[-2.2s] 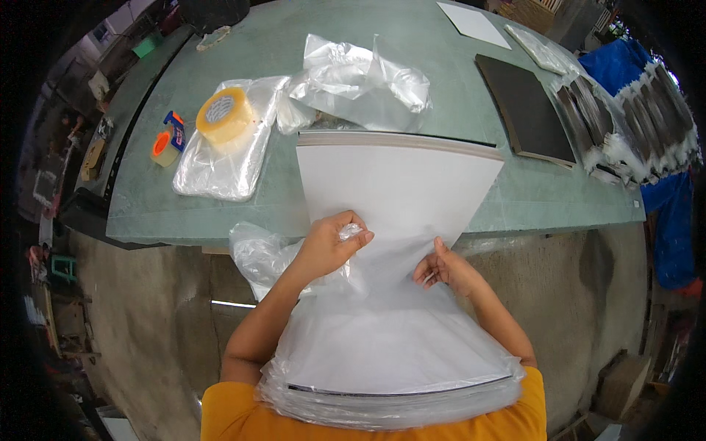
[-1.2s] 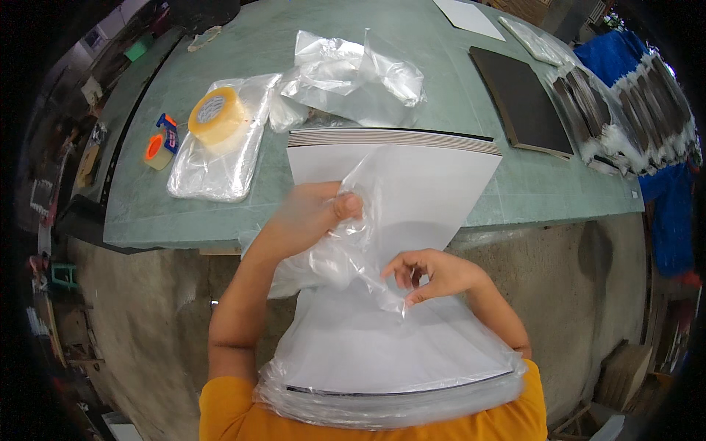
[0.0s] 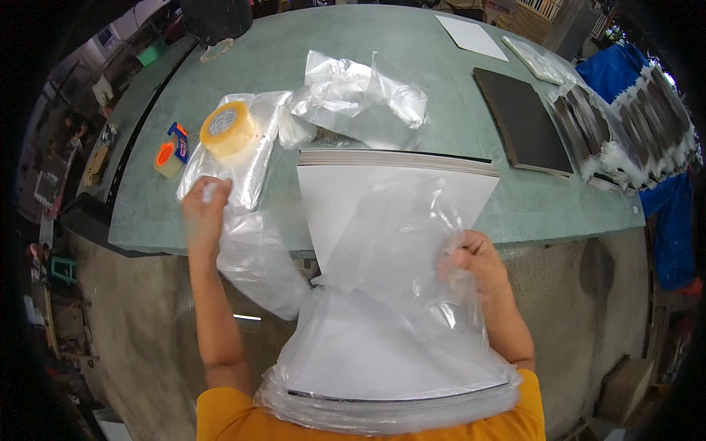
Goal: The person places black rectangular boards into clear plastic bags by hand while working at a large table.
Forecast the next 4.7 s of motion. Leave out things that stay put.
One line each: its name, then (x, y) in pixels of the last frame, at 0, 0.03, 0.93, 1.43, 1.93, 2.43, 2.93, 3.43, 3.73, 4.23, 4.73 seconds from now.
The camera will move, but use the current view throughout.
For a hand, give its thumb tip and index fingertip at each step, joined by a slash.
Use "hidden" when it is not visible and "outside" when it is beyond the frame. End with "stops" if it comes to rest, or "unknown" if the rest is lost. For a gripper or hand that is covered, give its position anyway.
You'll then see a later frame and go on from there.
bunch of clear plastic bags: (256, 259) (255, 254) (280, 260) (268, 255) (272, 206) (275, 215) (276, 252) (277, 257) (280, 281) (278, 289) (389, 245)
black board with white back: (392, 223) (392, 223) (392, 223) (392, 223) (392, 223) (385, 232) (381, 249) (388, 286) (385, 345) (389, 348) (393, 350)
clear plastic bag: (403, 248) (404, 247) (408, 293) (403, 307) (399, 257) (374, 195) (381, 229) (389, 285) (385, 344) (389, 348) (393, 350)
left hand: (242, 193)/(241, 196) (245, 193)/(243, 195) (420, 275)/(405, 269) (374, 338)/(375, 337) (328, 295)/(323, 292) (268, 192)/(281, 150) (275, 242)/(284, 232) (300, 276)/(311, 270) (315, 289)/(313, 286) (364, 308)/(363, 304) (386, 233)/(382, 185)
right hand: (460, 253)/(442, 255) (446, 256)/(432, 256) (479, 227)/(464, 218) (446, 334)/(431, 314) (472, 269)/(469, 255) (507, 210)/(490, 167) (501, 233)/(505, 214) (453, 289)/(446, 277) (440, 283)/(439, 279) (399, 324)/(393, 305) (398, 274)/(398, 233)

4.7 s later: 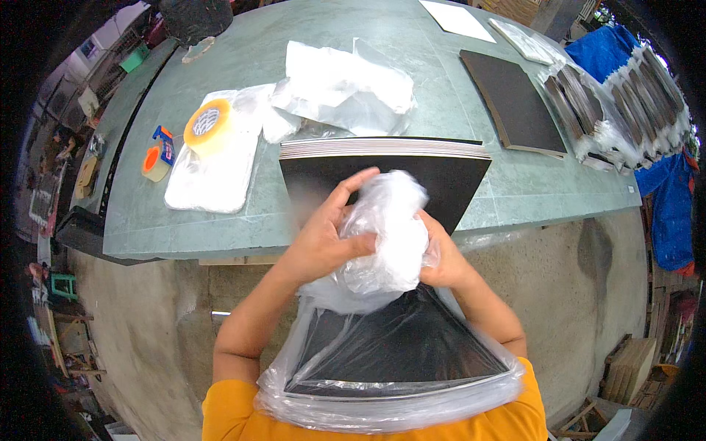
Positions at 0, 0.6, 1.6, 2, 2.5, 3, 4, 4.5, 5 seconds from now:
bunch of clear plastic bags: (381, 237) (364, 247) (332, 276) (268, 273) (249, 252) (289, 264) (281, 277) (276, 257) (261, 229)
black board with white back: (419, 198) (419, 198) (419, 198) (419, 198) (419, 198) (419, 198) (419, 198) (419, 198) (388, 227)
clear plastic bag: hidden hidden (444, 237) (384, 241) (334, 229) (383, 259) (392, 275) (382, 271) (394, 209)
left hand: (377, 224)/(369, 174) (348, 222)/(342, 200) (293, 274)/(301, 263) (274, 237)/(271, 222) (237, 201)/(231, 198) (387, 265)/(388, 246) (321, 308)/(327, 298) (316, 314)/(301, 305) (262, 217)/(295, 156)
right hand: (391, 266)/(389, 224) (412, 264)/(412, 257) (501, 213)/(496, 210) (439, 255)/(434, 261) (434, 251)/(432, 269) (405, 259)/(407, 184) (453, 290)/(451, 270) (464, 248)/(460, 235) (508, 209)/(491, 163)

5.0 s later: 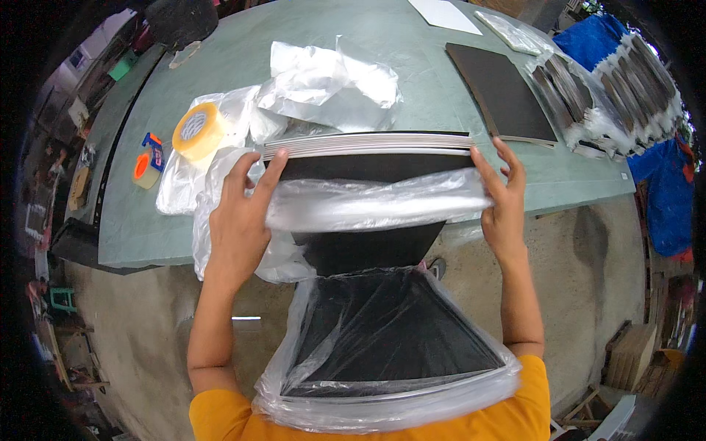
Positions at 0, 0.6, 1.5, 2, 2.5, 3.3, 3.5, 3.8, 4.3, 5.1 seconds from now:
bunch of clear plastic bags: (248, 232) (230, 297) (269, 285) (333, 231) (327, 246) (277, 255) (241, 249) (308, 275) (244, 256) (293, 254)
black board with white back: (373, 223) (382, 281) (383, 337) stops
clear plastic bag: (377, 204) (381, 276) (383, 337) stops
clear plastic bag: hidden hidden hidden hidden hidden (414, 234) (373, 256) (373, 293) (379, 277) (360, 299)
left hand: (249, 219)/(278, 156) (261, 269)/(273, 250) (346, 293)/(342, 290) (345, 222)/(337, 176) (326, 229)/(333, 197) (230, 231)/(230, 226) (206, 226)/(200, 221) (371, 289)/(359, 287) (360, 300)/(369, 279) (339, 267)/(341, 260)
right hand: (497, 198)/(477, 153) (475, 257)/(461, 244) (394, 300)/(392, 285) (386, 271)/(380, 244) (414, 257)/(414, 252) (484, 214)/(474, 210) (447, 249)/(439, 248) (400, 271)/(398, 277) (416, 285)/(412, 265) (402, 327)/(400, 331)

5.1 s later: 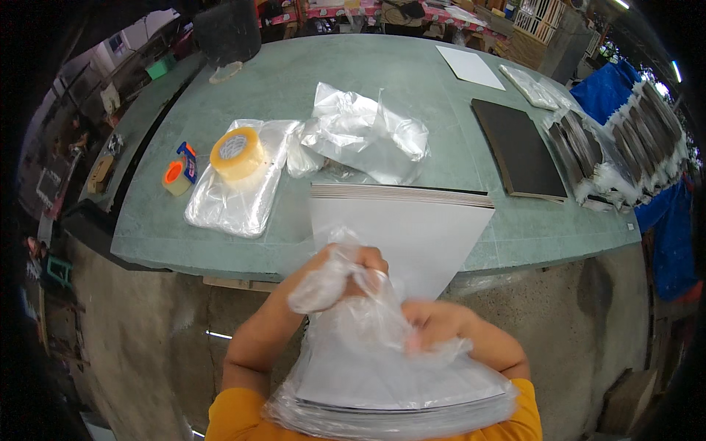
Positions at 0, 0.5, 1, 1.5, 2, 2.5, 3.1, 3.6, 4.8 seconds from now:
bunch of clear plastic bags: (329, 281) (298, 303) (291, 285) (276, 300) (292, 274) (296, 296) (285, 310) (352, 297) (318, 275)
black board with white back: (397, 245) (397, 245) (397, 245) (397, 245) (396, 269) (389, 329) (388, 374) (393, 365) (393, 365)
clear plastic bag: (381, 325) (399, 301) (414, 318) (390, 251) (400, 249) (389, 327) (388, 374) (393, 365) (393, 365)
left hand: (368, 296)/(369, 290) (331, 341)/(339, 331) (338, 370)/(342, 363) (286, 264)/(285, 247) (283, 249)/(304, 220) (327, 306)/(329, 309) (351, 331)/(349, 325) (356, 234)/(353, 243) (299, 248)/(300, 236)
right hand: (415, 351)/(411, 357) (439, 325)/(438, 306) (452, 300)/(452, 291) (495, 252)/(493, 222) (505, 265)/(500, 228) (428, 313)/(428, 313) (399, 344)/(393, 328) (406, 314)/(397, 305) (449, 272)/(442, 277)

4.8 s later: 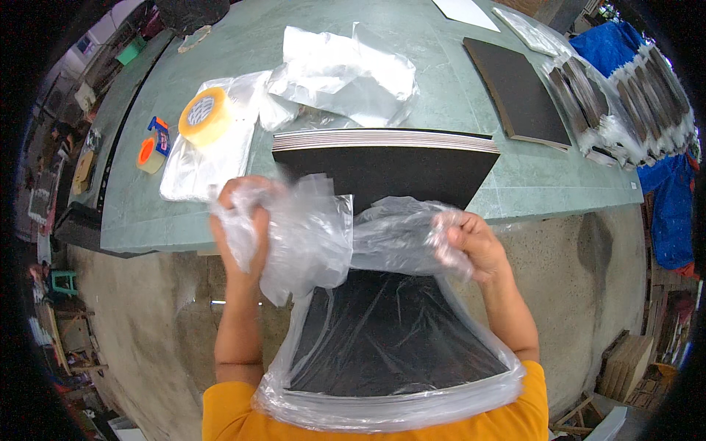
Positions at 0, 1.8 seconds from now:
bunch of clear plastic bags: (298, 237) (262, 224)
clear plastic bag: (406, 235) (392, 255)
left hand: (273, 209)/(273, 195) (312, 291)/(329, 278)
right hand: (450, 227)/(442, 232) (457, 293)/(458, 272)

